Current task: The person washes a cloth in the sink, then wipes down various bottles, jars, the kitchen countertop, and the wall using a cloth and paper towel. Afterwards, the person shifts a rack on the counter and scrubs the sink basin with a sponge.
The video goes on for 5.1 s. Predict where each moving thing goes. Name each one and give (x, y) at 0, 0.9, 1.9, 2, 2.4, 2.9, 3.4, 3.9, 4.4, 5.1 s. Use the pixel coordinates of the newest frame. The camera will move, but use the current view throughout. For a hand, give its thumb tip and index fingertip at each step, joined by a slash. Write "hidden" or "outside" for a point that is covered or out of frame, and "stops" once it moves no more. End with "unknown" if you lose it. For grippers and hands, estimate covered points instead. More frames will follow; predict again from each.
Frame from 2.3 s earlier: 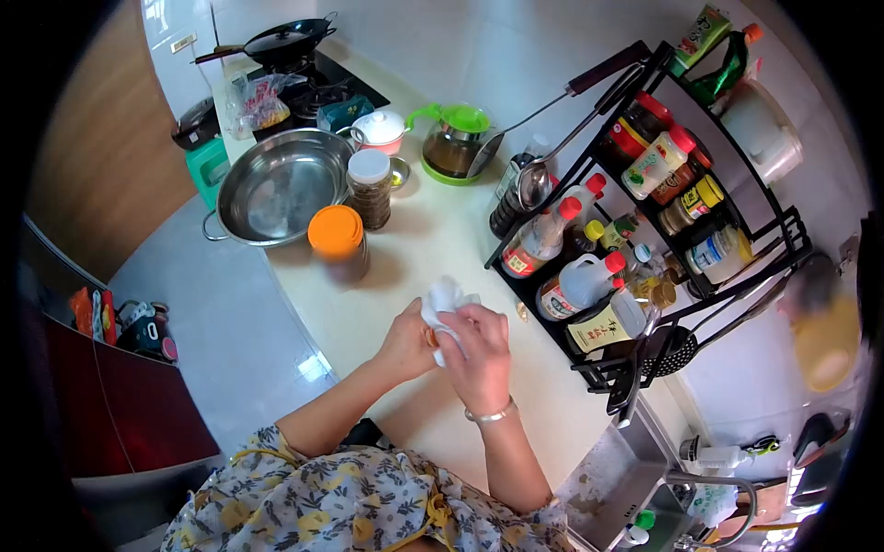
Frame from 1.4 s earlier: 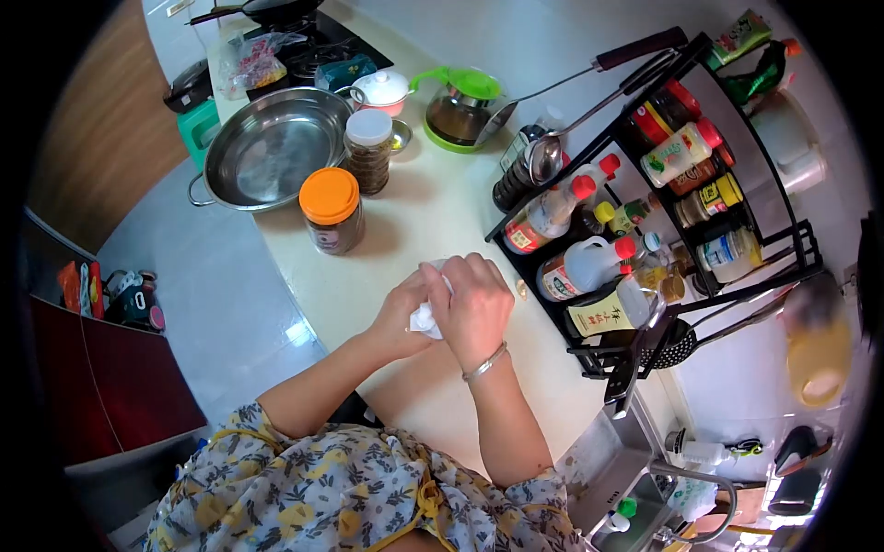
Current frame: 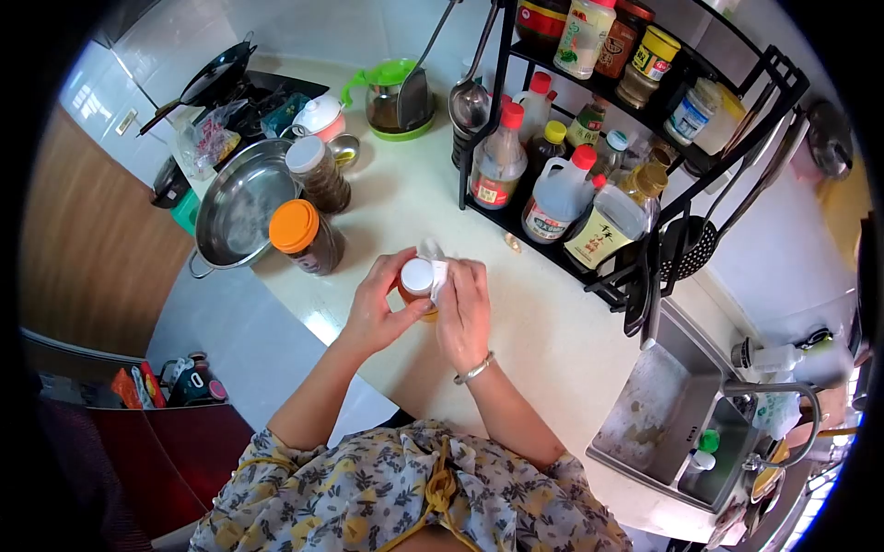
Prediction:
white cloth: (437, 268) (441, 294) (444, 316) stops
amber honey jar with white cap: (417, 286) (408, 293) (341, 200) stops
dark square bottle with white cap: (465, 98) (465, 98) (465, 98) (465, 98) (458, 108) (382, 136) (355, 153) stops
dark ribbed jar with white lid: (466, 141) (466, 141) (466, 141) (466, 141) (466, 141) (466, 141) (466, 141) (466, 141) (471, 136) (447, 120)
left hand: (428, 305)/(416, 256) (401, 293)/(406, 251) (409, 56)/(414, 40) (438, 60)/(451, 43) (451, 82)/(468, 66) (370, 112)/(382, 92) (344, 116)/(355, 102) (458, 84)/(480, 83) (455, 115)/(499, 114) (428, 102)/(462, 92)
right hand: (450, 282)/(448, 264) (419, 269)/(419, 271) (458, 307)/(465, 295) stops

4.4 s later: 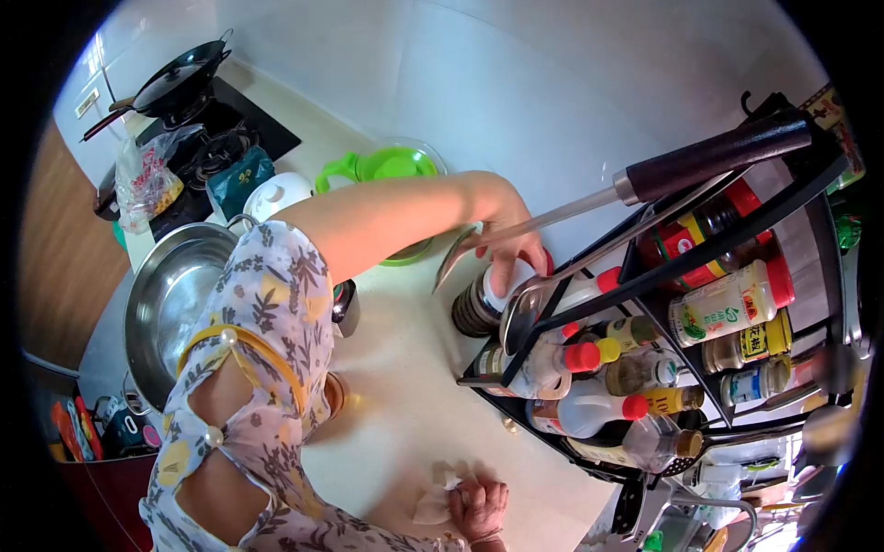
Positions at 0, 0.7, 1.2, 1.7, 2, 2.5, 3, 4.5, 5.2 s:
dark ribbed jar with white lid: (489, 297) (462, 267) (421, 264) (336, 190) stops
glass pitcher with green lid: (396, 193) (396, 193) (396, 193) (396, 193) (392, 190) (365, 176) (336, 158) (330, 140) (330, 140)
small jar with red lid: (544, 262) (544, 262) (544, 262) (544, 262) (544, 262) (544, 262) (544, 262) (544, 262) (503, 267)
left hand: (489, 294)/(539, 288) (457, 269)/(496, 240) (414, 270)/(439, 232) (343, 177)/(356, 148) (340, 178)/(345, 163) (315, 151)/(324, 137) (317, 123)/(318, 113) (488, 258)/(531, 236) (494, 276)/(535, 253)

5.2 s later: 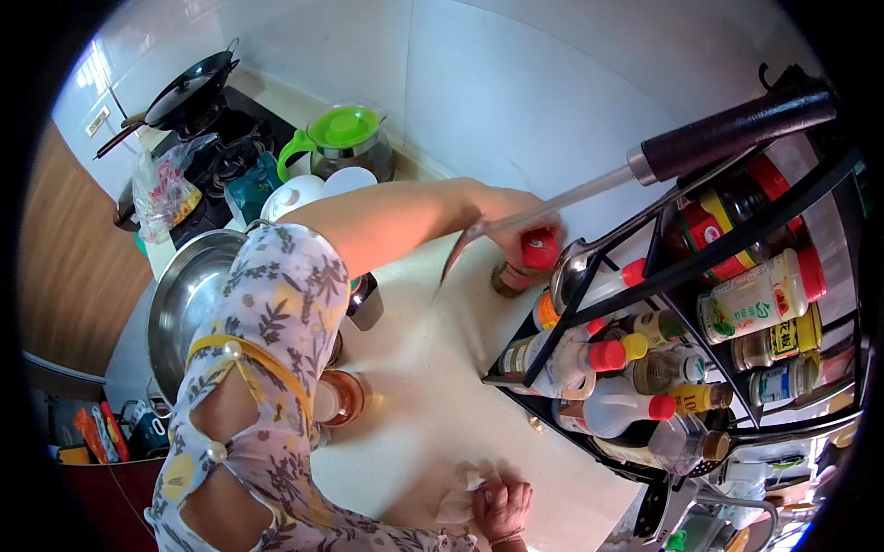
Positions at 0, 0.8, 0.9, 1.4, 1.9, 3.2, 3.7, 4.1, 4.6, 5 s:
white cloth: (460, 498) (460, 499) (459, 499) (424, 373) (447, 221) (440, 293) (517, 521) (632, 522) (592, 510) (618, 514)
small jar with red lid: (525, 262) (401, 249) stops
left hand: (516, 273)/(558, 247) (374, 257)/(399, 218) (384, 256)/(402, 211) (374, 524)/(384, 524) (361, 484)/(364, 476) (359, 480)/(362, 476) (361, 479)/(365, 477) outside/(459, 547) outside (626, 525)/(617, 518)
right hand: (483, 491)/(489, 484) (484, 493)/(490, 486) (483, 492)/(489, 486) (419, 399)/(429, 372) (438, 229)/(443, 214) (415, 313)/(438, 289) (488, 544)/(510, 521) (649, 518)/(644, 508) (599, 520)/(600, 513) (620, 503)/(614, 497)

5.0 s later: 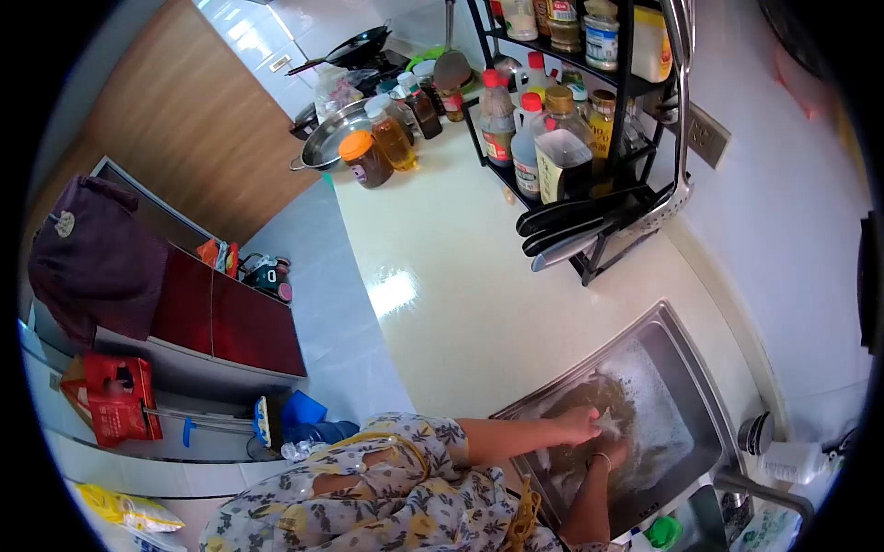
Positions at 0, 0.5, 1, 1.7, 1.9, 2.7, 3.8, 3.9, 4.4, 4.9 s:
white cloth: (606, 428) (603, 421) (606, 426) (611, 427) (601, 416) hidden (591, 442) (590, 446) (440, 350) (384, 237)
left hand: (603, 431)/(599, 422) (604, 401)/(606, 402) (590, 416)/(585, 409) (600, 420)/(598, 418) (595, 412)/(590, 410) (620, 439)/(622, 442) (599, 426)/(606, 416) (593, 416)/(601, 406) (402, 316)/(411, 310) (355, 244)/(364, 232)
right hand: (617, 422)/(615, 415) (585, 422)/(583, 414) (616, 437)/(618, 437) (629, 431)/(630, 431) (607, 431)/(614, 423) (616, 433)/(628, 418) (610, 457)/(612, 449) (639, 465)/(642, 456) (519, 360)/(519, 348) (358, 270)/(370, 243)

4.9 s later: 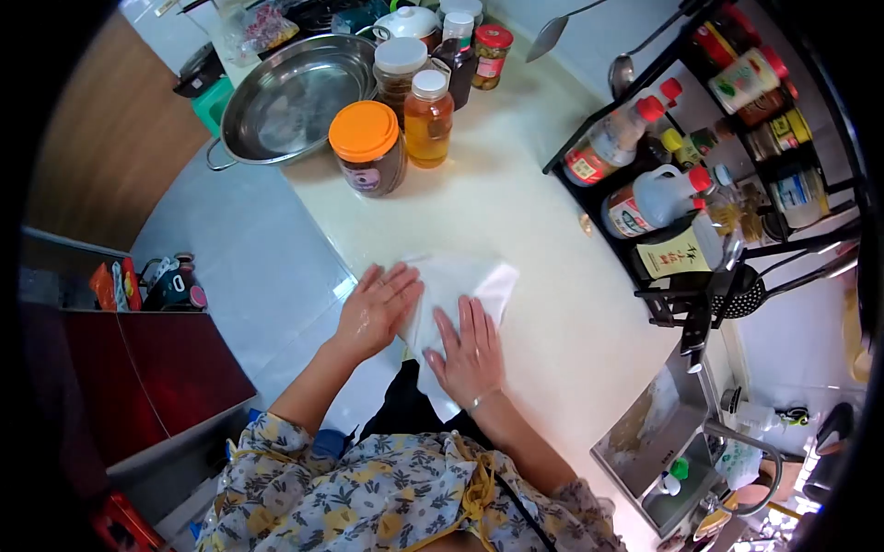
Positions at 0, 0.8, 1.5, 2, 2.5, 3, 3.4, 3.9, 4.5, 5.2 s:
white cloth: (459, 297) (577, 337) hidden hidden hidden hidden hidden (673, 371) (649, 371) (710, 354)
black tiered condiment rack: (704, 179) (704, 179) (723, 163) (735, 159) (749, 161) (743, 170) (745, 174) (739, 212) stops
left hand: (406, 311)/(422, 291) (485, 242)/(491, 202) (586, 133)/(580, 129) (578, 147)/(571, 147) (578, 144)/(571, 145) (552, 140)/(544, 136) (541, 135)/(511, 123) (540, 145)/(518, 118) (622, 390)/(624, 384) (670, 353)/(673, 351)
right hand: (430, 352)/(438, 309) (578, 366)/(604, 343) (672, 327)/(671, 313) (677, 337)/(675, 328) (684, 343)/(681, 337) (682, 349)/(685, 340) (685, 357)/(688, 342) (686, 371)/(687, 357) (654, 370)/(652, 368) (723, 347)/(714, 346)

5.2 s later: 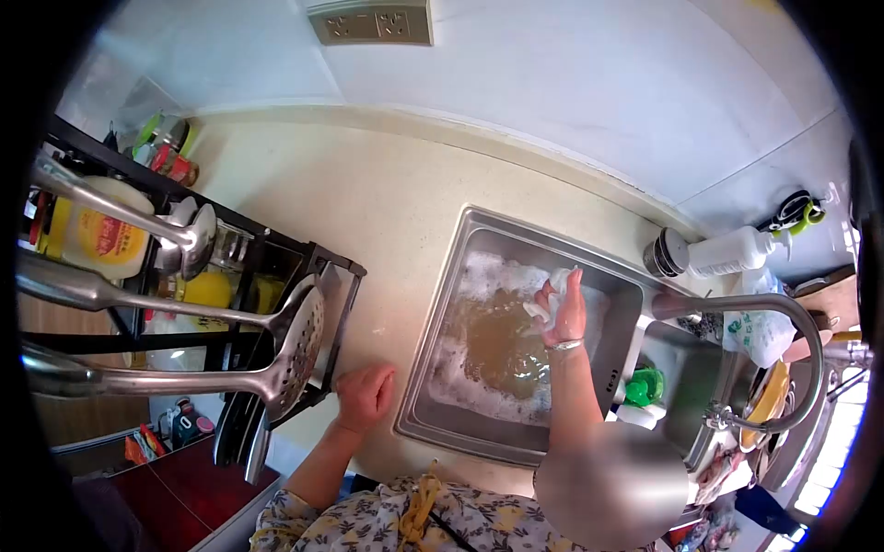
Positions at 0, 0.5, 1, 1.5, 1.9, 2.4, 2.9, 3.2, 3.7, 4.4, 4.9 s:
white cloth: (550, 299) (492, 247) (283, 85) (445, 129) (340, 134) (263, 223) (231, 164) (261, 244) hidden hidden hidden
black tiered condiment rack: (173, 297) (173, 297) (173, 297) (173, 297) (173, 297) (173, 297) (173, 297) (173, 297) (140, 379) (124, 402) (122, 386)
left hand: (389, 375)/(393, 369) (393, 382)/(394, 372) (388, 389)/(391, 378) (393, 396)/(394, 388) (391, 393)/(391, 386) (389, 387)/(388, 380) (378, 384)/(378, 376) (386, 395)/(386, 387) (321, 495)/(314, 485) (312, 472)/(294, 455) (301, 475)/(290, 465)
right hand: (575, 274)/(557, 279) (488, 255)/(494, 249) (278, 121)/(281, 119) (463, 149)/(461, 142) (348, 156)/(337, 148) (283, 221)/(266, 231) (247, 178)/(237, 177) (283, 246)/(264, 252) (343, 350)/(330, 348) (334, 375)/(330, 365) (347, 380)/(331, 365)

